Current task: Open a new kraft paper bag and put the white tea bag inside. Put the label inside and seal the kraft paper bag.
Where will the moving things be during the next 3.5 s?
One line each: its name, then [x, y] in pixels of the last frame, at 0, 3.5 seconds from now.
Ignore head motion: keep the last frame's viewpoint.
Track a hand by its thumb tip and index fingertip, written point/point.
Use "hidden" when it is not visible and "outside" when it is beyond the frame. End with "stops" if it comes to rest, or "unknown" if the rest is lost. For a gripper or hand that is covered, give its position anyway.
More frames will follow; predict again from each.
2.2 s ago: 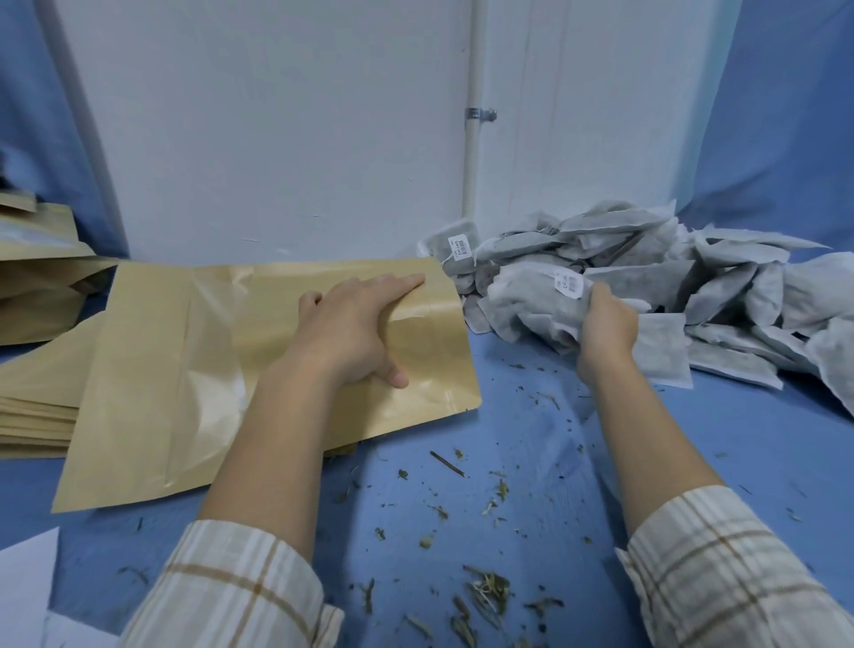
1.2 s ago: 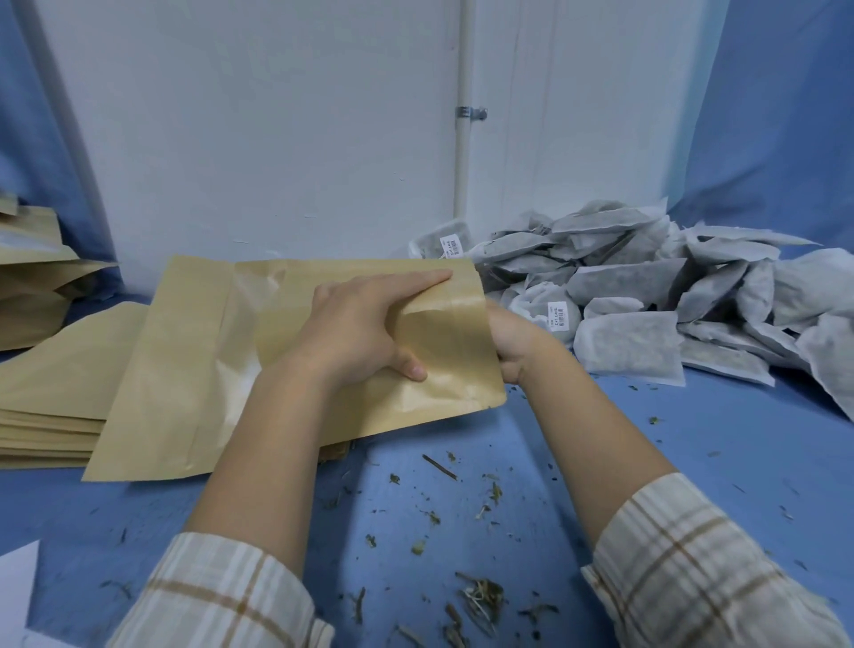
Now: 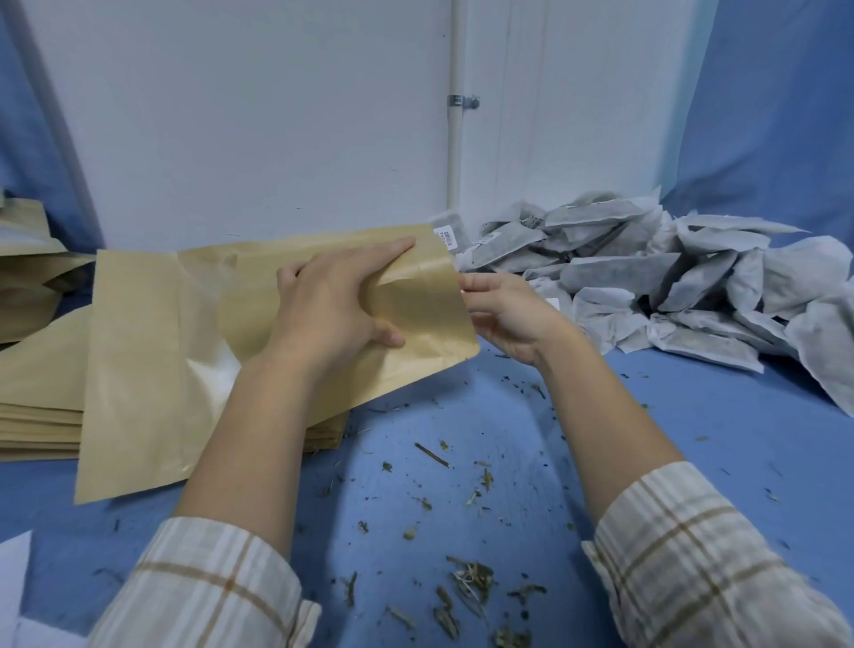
left hand: [408, 339]/[414, 231] outside
right hand: [443, 301]/[428, 287] outside

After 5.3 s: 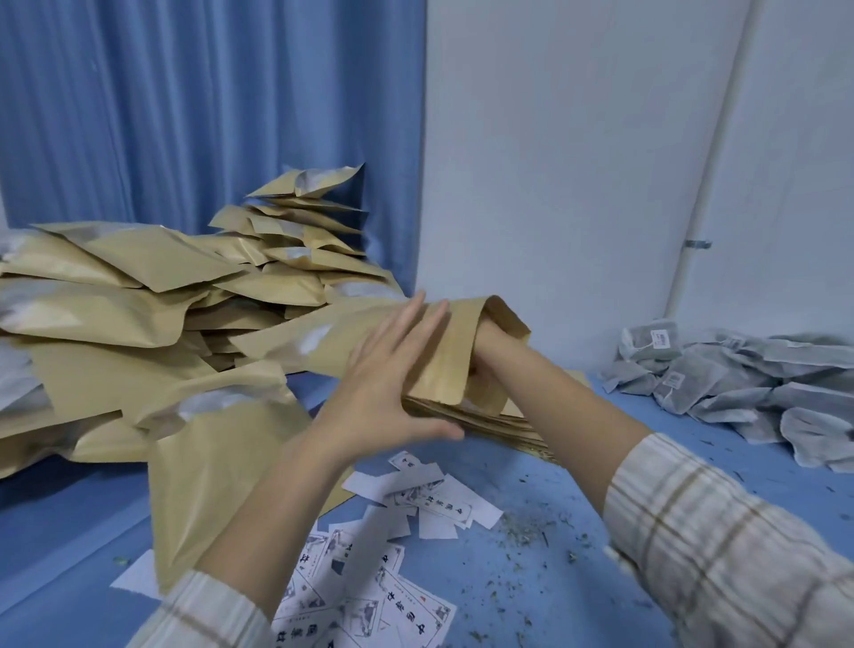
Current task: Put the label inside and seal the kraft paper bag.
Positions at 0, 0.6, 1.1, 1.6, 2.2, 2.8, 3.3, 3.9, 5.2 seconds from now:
kraft paper bag: [380, 347] [434, 362] [439, 364] [465, 418] [481, 416] [496, 416] [490, 420] [506, 411] [512, 407]
left hand: [467, 431]/[451, 300] [433, 304]/[446, 325] [407, 245]/[411, 258] [391, 260]/[396, 271] [411, 267]/[406, 286] [405, 266]/[402, 289] [410, 274]/[394, 307] [437, 281]/[431, 292] [462, 280]/[453, 288]
right hand: [428, 337]/[435, 351] [448, 346]/[446, 352] [483, 238]/[535, 295] [520, 279]/[535, 255] [444, 285]/[453, 285] [416, 293]/[440, 292] [443, 296]/[458, 289] [476, 286]/[496, 287] [500, 292]/[513, 288]

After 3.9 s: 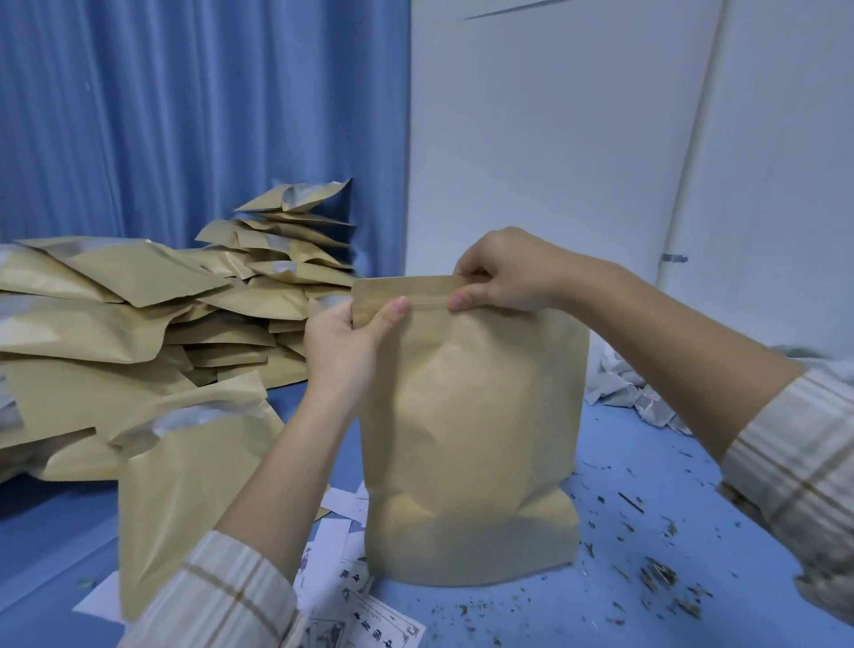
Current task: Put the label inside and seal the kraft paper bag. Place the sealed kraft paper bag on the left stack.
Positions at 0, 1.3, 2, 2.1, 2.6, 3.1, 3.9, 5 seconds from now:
kraft paper bag: [471, 428] [486, 422] [485, 431] [482, 433] [444, 424] [190, 451] [177, 388] outside
filled kraft paper bag: [198, 484] [198, 484] [198, 484] [198, 484] [198, 484] [198, 484] [203, 495] outside
left hand: [403, 299]/[397, 310] [426, 298]/[418, 305] [423, 393]/[422, 392] [421, 391]/[420, 394] [408, 457]/[407, 465] [131, 474]/[125, 466] [56, 403]/[112, 412] outside
right hand: [443, 303]/[464, 304] [464, 309]/[478, 305] [531, 338]/[555, 267] [557, 392]/[551, 348] [511, 430]/[497, 413] [266, 423]/[273, 424] [269, 403]/[267, 409] outside

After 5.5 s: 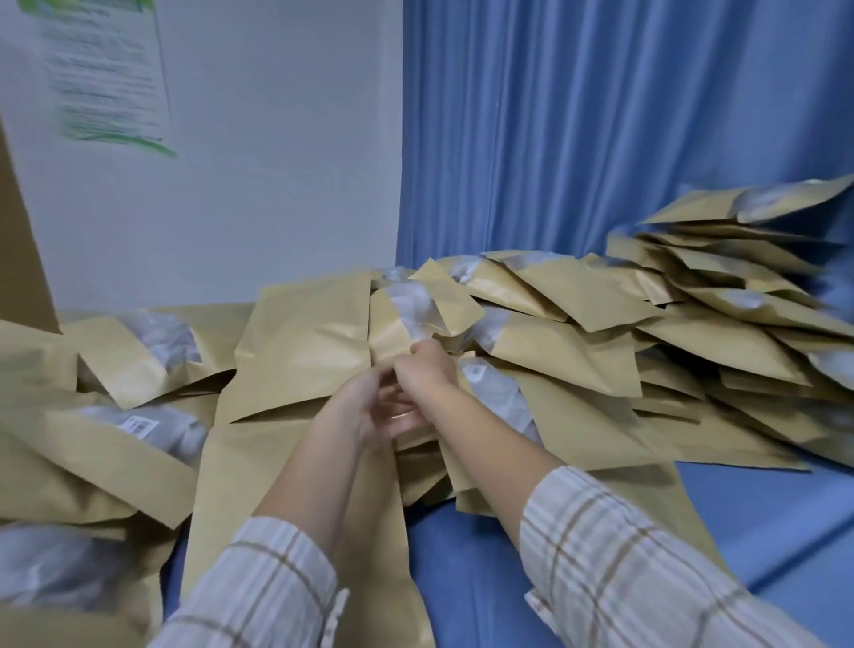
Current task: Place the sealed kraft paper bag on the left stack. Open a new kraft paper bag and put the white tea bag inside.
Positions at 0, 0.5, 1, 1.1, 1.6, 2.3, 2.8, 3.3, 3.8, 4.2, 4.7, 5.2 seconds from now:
left hand: [404, 371]/[418, 392] [600, 439]/[631, 450] outside outside outside outside unknown
right hand: [401, 364]/[405, 354] [601, 415]/[577, 394] outside outside outside unknown

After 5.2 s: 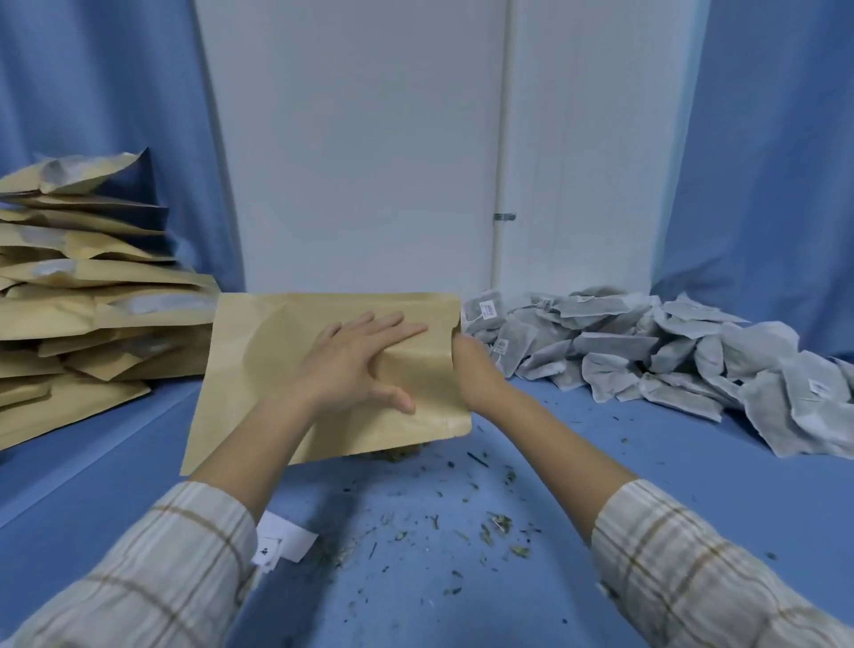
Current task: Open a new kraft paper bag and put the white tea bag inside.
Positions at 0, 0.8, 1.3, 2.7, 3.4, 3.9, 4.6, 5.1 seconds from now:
kraft paper bag: [327, 377] [366, 386] [358, 393] [387, 385] [370, 394] [408, 383] [384, 385] [384, 385]
white tea bag: [510, 345] [510, 345] [520, 360] hidden hidden hidden hidden hidden
white tea bag: hidden [558, 374] [558, 374] [558, 374] [527, 361] hidden hidden hidden
white tea bag: [614, 346] [614, 346] [614, 346] [614, 346] [614, 346] [614, 346] [604, 351] [525, 349]
left hand: [419, 408]/[427, 320] [455, 389]/[453, 329] [446, 391]/[444, 330] [468, 403]/[475, 339] [458, 396]/[454, 330] [481, 406]/[493, 343] [474, 400]/[477, 336] [474, 393]/[473, 329]
right hand: [434, 358]/[418, 357] [502, 370]/[506, 353] [528, 355]/[531, 348] [481, 363]/[470, 357] [539, 359]/[533, 348] [470, 367]/[467, 369] [581, 367]/[589, 352] [532, 338]/[548, 330]

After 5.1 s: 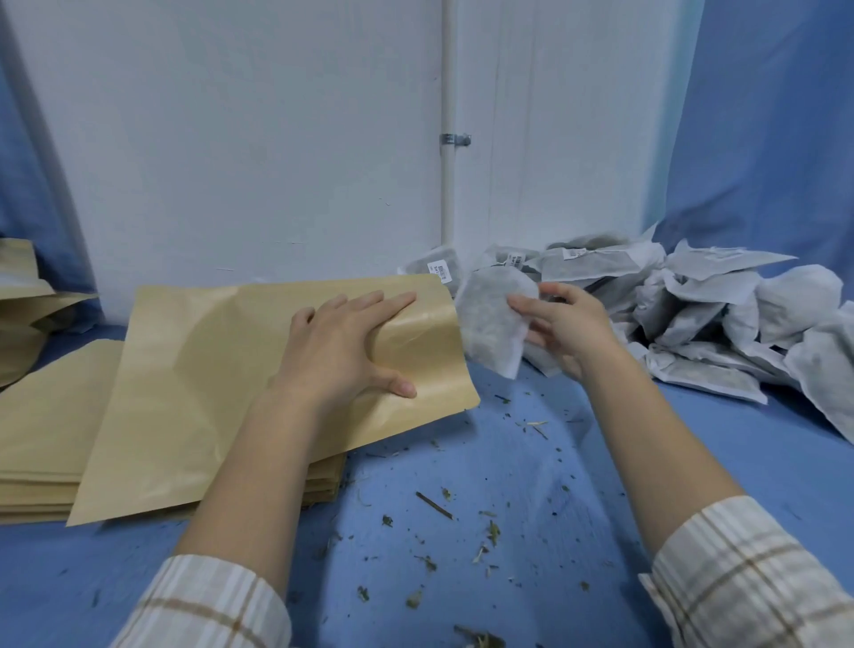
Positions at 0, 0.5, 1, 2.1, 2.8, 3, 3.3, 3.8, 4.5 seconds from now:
kraft paper bag: [267, 390] [315, 385] [289, 390] [339, 384] [269, 405] [264, 405] [263, 405] [295, 385] [327, 393]
white tea bag: hidden hidden hidden [555, 266] [555, 266] [550, 260] [463, 228] [459, 280] hidden
left hand: [422, 390]/[416, 287] [454, 405]/[464, 302] [441, 397]/[440, 296] [459, 418]/[479, 311] [431, 372]/[413, 279] [427, 367]/[408, 275] [421, 360]/[397, 269] [425, 366]/[419, 261] [457, 411]/[482, 308]
right hand: [507, 299]/[528, 288] [434, 335]/[426, 342] [591, 263]/[598, 265] [468, 333]/[432, 316] [507, 289]/[542, 272] [520, 275]/[556, 247] [484, 267]/[488, 261] [477, 321]/[461, 321] [447, 359]/[425, 337]

